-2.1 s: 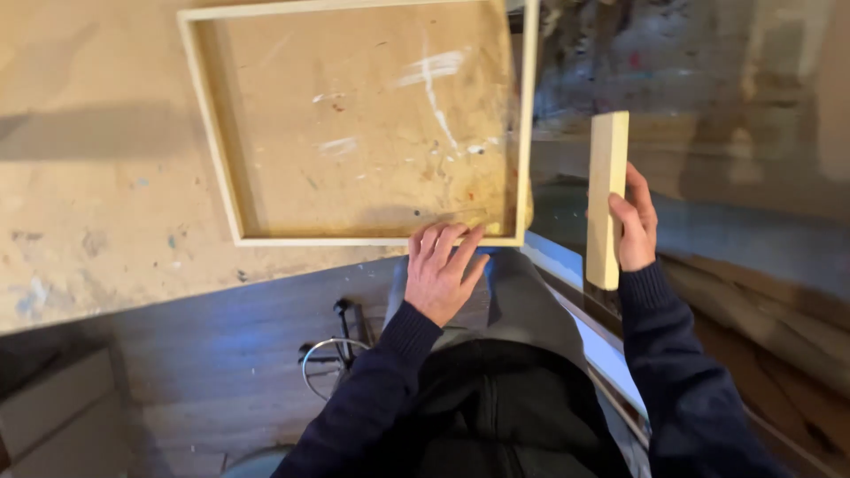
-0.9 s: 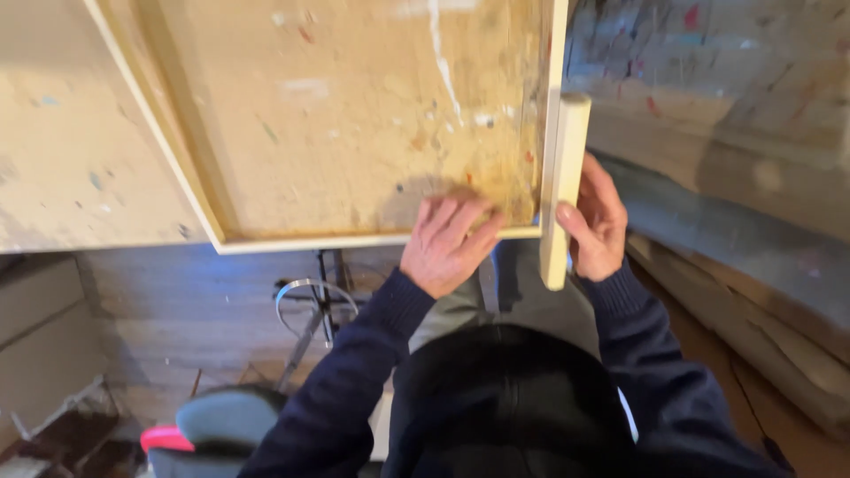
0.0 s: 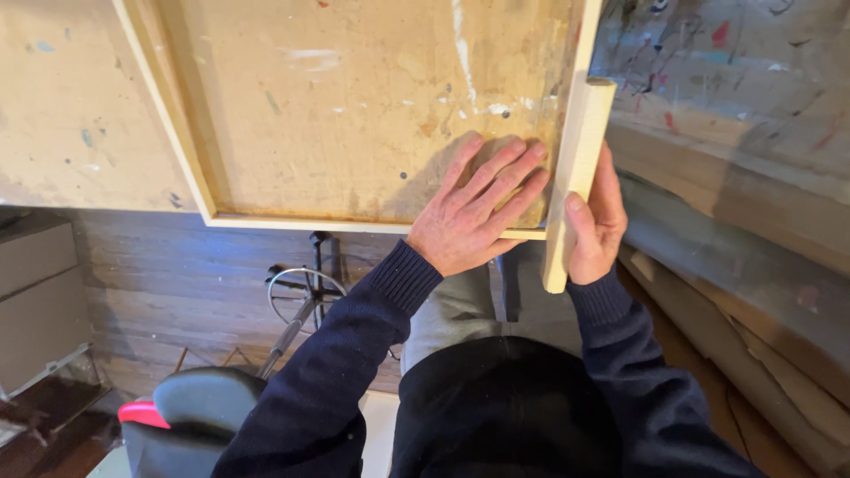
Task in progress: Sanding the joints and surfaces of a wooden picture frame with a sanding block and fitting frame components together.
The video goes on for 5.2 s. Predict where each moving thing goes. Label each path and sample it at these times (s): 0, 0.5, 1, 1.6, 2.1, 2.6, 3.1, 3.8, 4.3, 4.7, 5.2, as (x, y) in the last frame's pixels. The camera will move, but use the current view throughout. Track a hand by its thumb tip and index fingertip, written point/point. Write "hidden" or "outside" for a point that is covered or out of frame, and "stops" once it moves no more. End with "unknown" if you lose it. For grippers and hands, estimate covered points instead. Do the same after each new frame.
rectangular wooden picture frame: (369, 77) (374, 76) (389, 76) (364, 53) (367, 70) (375, 89) (368, 78) (354, 52) (401, 37) (394, 31) (392, 39)
long wooden sanding block: (578, 185) (582, 179) (590, 174) (575, 176) (572, 208) (588, 167) (588, 134) (578, 64) (585, 67) (584, 80) (581, 156)
left hand: (520, 242)/(543, 166) (504, 232)/(509, 196) (535, 237)/(557, 150) (531, 238)/(565, 124) (530, 237)/(561, 123) (527, 239)/(563, 127) (527, 237)/(567, 124) (526, 242)/(556, 130) (523, 234)/(555, 128) (522, 232)/(549, 128) (529, 229)/(560, 126)
right hand: (572, 195)/(602, 137) (575, 194)/(605, 138) (582, 193)/(612, 135) (572, 190)/(598, 131) (572, 208)/(601, 141) (582, 179)/(611, 116) (579, 186)/(609, 125) (582, 74)/(592, 23) (581, 104)/(605, 39) (586, 133)/(597, 74) (578, 197)/(597, 137)

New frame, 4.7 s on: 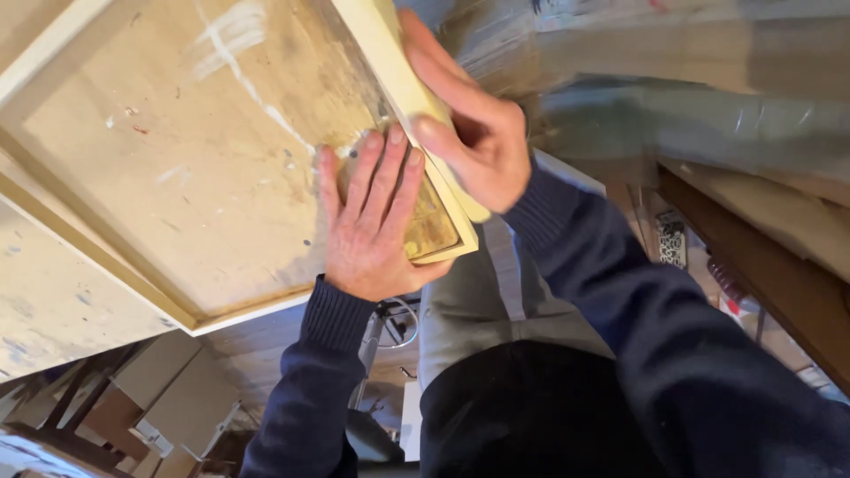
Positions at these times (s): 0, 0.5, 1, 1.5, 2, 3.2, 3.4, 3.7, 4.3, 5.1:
rectangular wooden picture frame: (223, 135) (231, 140) (241, 170) (242, 168) (240, 163) (246, 171) (261, 170) (264, 177) (260, 184) (258, 185)
long wooden sanding block: (414, 104) (462, 169) (489, 200) (483, 250) (488, 205) (430, 16) outside (450, 104) outside outside
left hand: (454, 251)/(419, 154) (458, 248)/(425, 149) (456, 254)/(420, 153) (461, 266)/(419, 155) (460, 266)/(426, 164) (450, 278)/(435, 159) (462, 285)/(450, 164) (470, 282)/(460, 169) (475, 283)/(455, 182) (473, 288)/(455, 190)
right hand: (438, 155)/(430, 89) (473, 212)/(474, 142) (478, 218)/(489, 147) (478, 239)/(495, 168) (490, 237)/(505, 173) (426, 37)/outside outside (449, 85)/outside outside (406, 8)/outside

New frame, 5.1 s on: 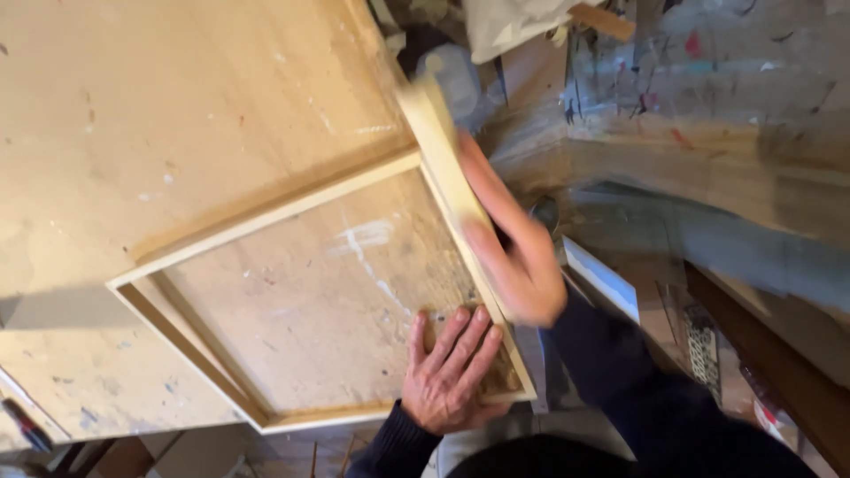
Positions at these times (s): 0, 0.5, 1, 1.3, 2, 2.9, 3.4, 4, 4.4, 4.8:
rectangular wooden picture frame: (332, 312) (333, 312) (336, 301) (341, 289) (349, 283) (326, 271) (338, 277) (345, 289) stops
long wooden sanding block: (458, 202) (433, 160) (448, 152) (508, 221) (517, 261) (543, 346) (550, 360) (509, 261) (524, 293) (547, 345)
left hand: (506, 407)/(496, 329) (507, 401)/(493, 325) (505, 401)/(495, 323) (511, 401)/(510, 318) (511, 394)/(510, 309) (508, 381)/(505, 306) (518, 377)/(511, 303) (520, 368)/(506, 298) (517, 377)/(505, 303) (523, 373)/(503, 307)
right hand: (477, 237)/(471, 171) (459, 209)/(452, 143) (460, 201)/(462, 127) (511, 239)/(517, 176) (513, 255)/(523, 194) (541, 353)/(552, 296) (545, 370)/(556, 310) (516, 288)/(525, 236) (526, 320)/(530, 266) (543, 361)/(540, 312)

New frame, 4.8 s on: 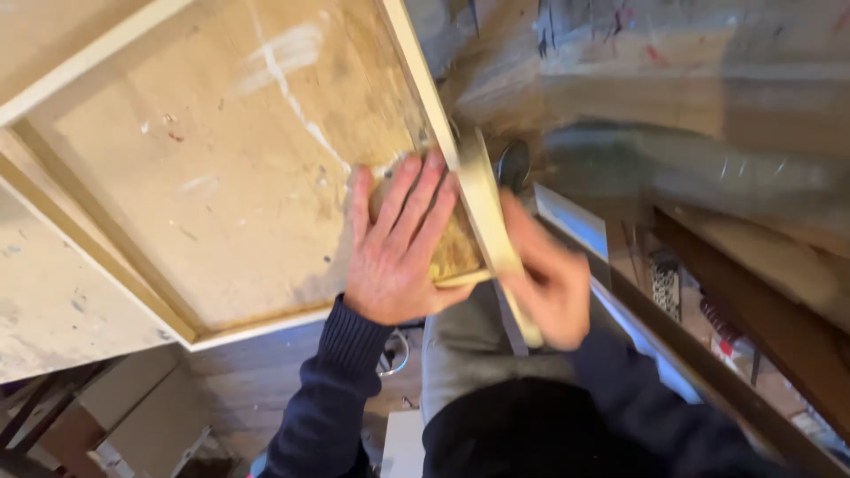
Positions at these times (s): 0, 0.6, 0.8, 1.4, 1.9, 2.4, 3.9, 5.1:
rectangular wooden picture frame: (250, 159) (257, 176) (257, 177) (250, 166) (259, 176) (268, 181) (284, 200) (275, 171)
long wooden sanding block: (498, 239) (444, 114) (505, 272) (496, 234) (499, 200) (484, 103) (459, 19) (492, 57)
left hand: (473, 279)/(445, 188) (472, 286)/(450, 190) (471, 285)/(449, 188) (472, 284)/(451, 188) (475, 293)/(458, 189) (482, 300)/(466, 194) (486, 310)/(476, 201) (497, 288)/(484, 194)
right hand: (493, 258)/(490, 202) (462, 170)/(466, 99) (501, 273)/(498, 218) (491, 248)/(490, 192) (499, 224)/(510, 160) (481, 134)/(498, 51) (468, 41)/outside (502, 116)/(528, 28)

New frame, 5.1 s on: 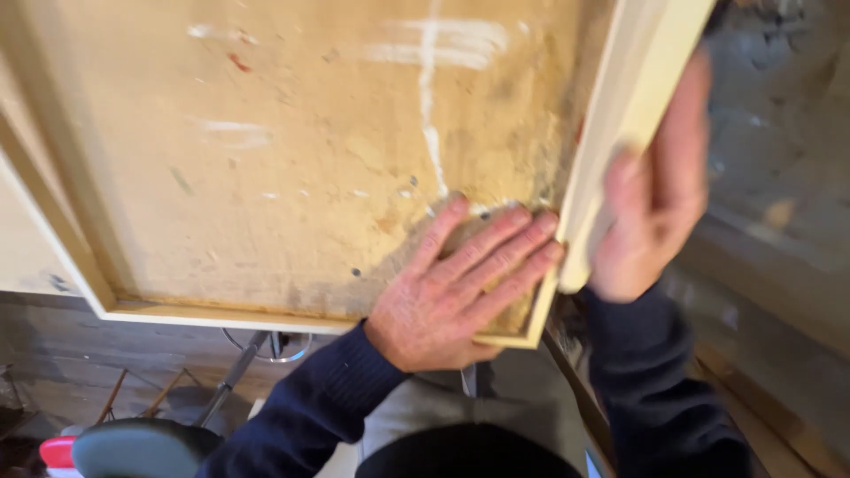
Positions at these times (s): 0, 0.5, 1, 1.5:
rectangular wooden picture frame: (305, 133) (297, 162) stops
long wooden sanding block: (627, 113) (673, 10) outside outside
left hand: (514, 341)/(555, 249) (502, 372)/(564, 264) (526, 368)/(567, 264) (517, 369)/(562, 262)
right hand: (616, 178)/(674, 99) (657, 95)/outside (657, 53)/outside (671, 48)/outside

